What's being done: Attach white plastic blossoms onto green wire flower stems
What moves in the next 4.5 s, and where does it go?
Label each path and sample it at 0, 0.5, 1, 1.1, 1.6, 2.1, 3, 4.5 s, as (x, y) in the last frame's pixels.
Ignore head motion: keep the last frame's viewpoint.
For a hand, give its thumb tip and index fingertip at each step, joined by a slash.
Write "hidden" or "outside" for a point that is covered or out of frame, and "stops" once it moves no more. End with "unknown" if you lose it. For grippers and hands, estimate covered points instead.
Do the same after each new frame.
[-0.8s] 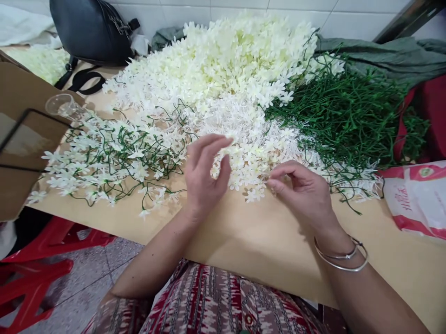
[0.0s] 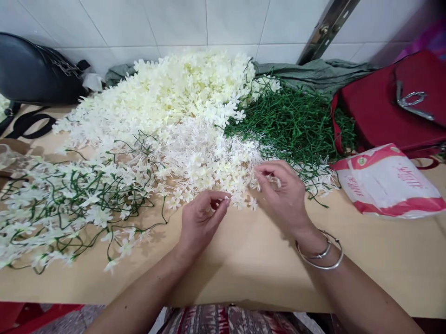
white plastic blossom: (226, 198) (237, 205) (226, 193) (226, 194) (225, 191) (227, 194) (233, 192) (253, 178)
left hand: (226, 200)/(228, 200) (236, 208)/(239, 206) (228, 195)/(230, 193) (227, 196)/(228, 192) (227, 196)/(227, 190) (226, 195)/(229, 188) (230, 196)/(233, 190) (244, 209)/(248, 202)
right hand: (255, 174)/(252, 172) (259, 171)/(253, 168) (269, 166)/(271, 165) (269, 165)/(273, 163) (249, 182)/(252, 178) (227, 196)/(233, 197) (233, 194)/(241, 186) (250, 174)/(257, 174)

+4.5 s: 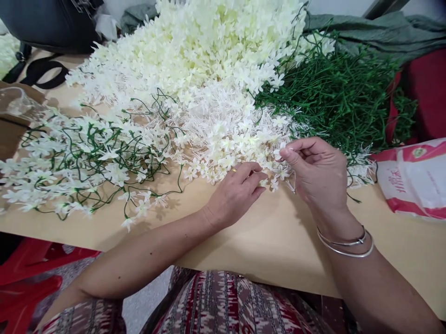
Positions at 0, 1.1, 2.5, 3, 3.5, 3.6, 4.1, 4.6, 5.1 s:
bent green wire stem: hidden hidden hidden (397, 33) (225, 132) (208, 118) (261, 135) (247, 177) (252, 178)
curved green wire stem: hidden hidden hidden hidden (233, 146) (249, 152) stops
white plastic blossom: (281, 153) (261, 160) (272, 152) (270, 158) (271, 154) (269, 154) (294, 143) (272, 173) (266, 177)
left hand: (263, 187)/(268, 180) (255, 104)/(252, 109) (250, 115)/(248, 115) unknown
right hand: (279, 148)/(286, 150) (260, 160)/(261, 163) (270, 153)/(273, 154) (267, 159)/(271, 158) (267, 156)/(270, 156) (266, 155)/(269, 155) (293, 140)/(297, 142) (269, 173)/(271, 167) (264, 177)/(266, 177)

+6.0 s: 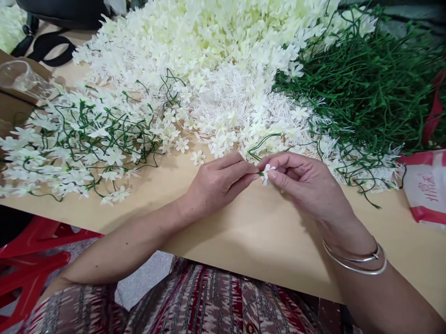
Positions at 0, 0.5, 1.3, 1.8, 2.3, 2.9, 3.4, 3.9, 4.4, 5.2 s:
bent green wire stem: (259, 173) (258, 174) hidden hidden (263, 177) hidden hidden (245, 215) stops
white plastic blossom: (267, 173) (264, 175) (266, 181) (267, 176) (269, 175) (261, 178) (274, 216) (277, 227) stops
left hand: (259, 176)/(258, 174) (259, 178)/(256, 175) (262, 185)/(260, 183) (265, 183)/(260, 181) (264, 182)/(260, 180) (258, 179)/(257, 181) (278, 231)/(277, 213) (253, 162)/(248, 152) (264, 183)/(249, 179) (266, 169)/(254, 163)
right hand: (261, 173)/(267, 174) (257, 175)/(264, 176) (258, 180)/(265, 183) (264, 176)/(265, 176) (265, 173)/(268, 176) (256, 175)/(267, 181) (291, 160)/(294, 162) (268, 179)/(280, 181) (299, 158)/(306, 162) (278, 159)/(280, 162)

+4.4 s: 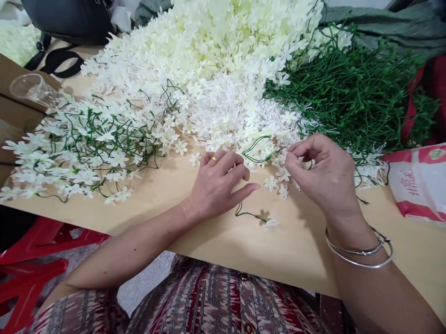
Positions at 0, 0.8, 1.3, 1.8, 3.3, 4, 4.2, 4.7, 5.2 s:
bent green wire stem: (242, 212) (242, 212) (242, 212) (242, 212) (242, 212) (241, 212) (246, 188) (236, 184) (232, 190)
white plastic blossom: (271, 223) (271, 223) (271, 223) (271, 223) (271, 223) (270, 222) (225, 225) (240, 197) (233, 203)
white plastic blossom: hidden (249, 163) (240, 158) (241, 156) (259, 164) (276, 154) (277, 153) (264, 169) (258, 172)
left hand: (257, 181)/(244, 177) (256, 167)/(247, 162) (245, 159)/(243, 158) (245, 159)/(240, 157) (251, 172)/(254, 172) (250, 195)/(243, 187) (247, 185)/(243, 188) (249, 165)/(246, 165) (251, 171)/(250, 170)
right hand: (289, 157)/(295, 161) (268, 158)/(270, 161) (277, 164)/(282, 172) (266, 165)/(264, 163) (256, 168)/(254, 154) (273, 151)/(278, 156) (274, 150)/(280, 153) (257, 169)/(260, 167) (251, 170)/(256, 170)

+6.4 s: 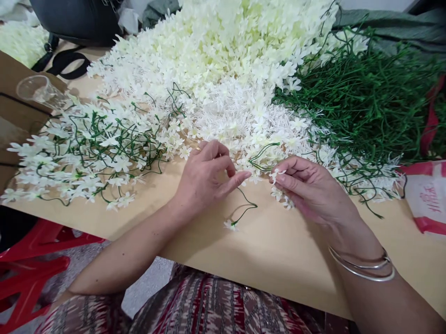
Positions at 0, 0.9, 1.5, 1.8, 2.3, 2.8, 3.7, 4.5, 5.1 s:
bent green wire stem: (249, 205) (243, 196) (254, 181) (244, 205) (246, 205) (243, 212) (245, 209) stops
white plastic blossom: (229, 225) (218, 199) (233, 215) (239, 222) (249, 224) (250, 235) (248, 232) (247, 224) (248, 224)
white plastic blossom: (277, 175) (254, 200) (272, 181) (267, 184) (271, 185) (265, 185) (258, 186) (271, 181) (267, 182)
left hand: (249, 175)/(234, 177) (256, 178)/(243, 169) (255, 180)/(254, 181) (260, 187)/(258, 187) (259, 186)/(258, 186) (259, 188)/(255, 189) (259, 189)/(252, 188) (262, 186)/(258, 184) (260, 187)/(257, 186)
right hand: (271, 177)/(277, 175) (251, 199)/(256, 200) (267, 182)/(271, 180) (262, 185)/(266, 183) (267, 186)/(270, 184) (259, 187)/(266, 188) (252, 187)/(261, 187) (267, 182)/(269, 184) (261, 184)/(265, 184)

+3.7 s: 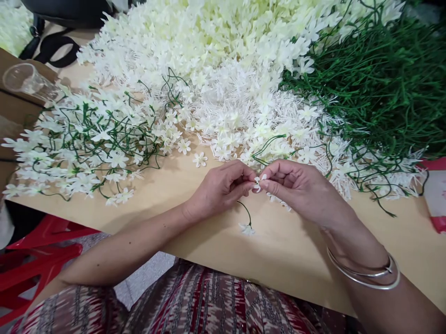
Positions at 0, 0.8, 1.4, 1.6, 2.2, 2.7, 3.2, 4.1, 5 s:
white plastic blossom: (248, 230) (247, 223) (248, 222) (251, 223) (247, 223) (245, 223) (249, 222) (243, 219) (246, 220)
white plastic blossom: (259, 183) (273, 178) (270, 179) (265, 179) (261, 182) (261, 183) (269, 175) (263, 179) (267, 176)
right hand: (253, 184)/(262, 184) (269, 180)/(271, 181) (263, 181)/(267, 180) (259, 182)/(266, 182) (254, 184)/(264, 186) (254, 185)/(265, 184) (269, 179)/(266, 172) (257, 181)/(266, 184) (268, 177)/(270, 174)

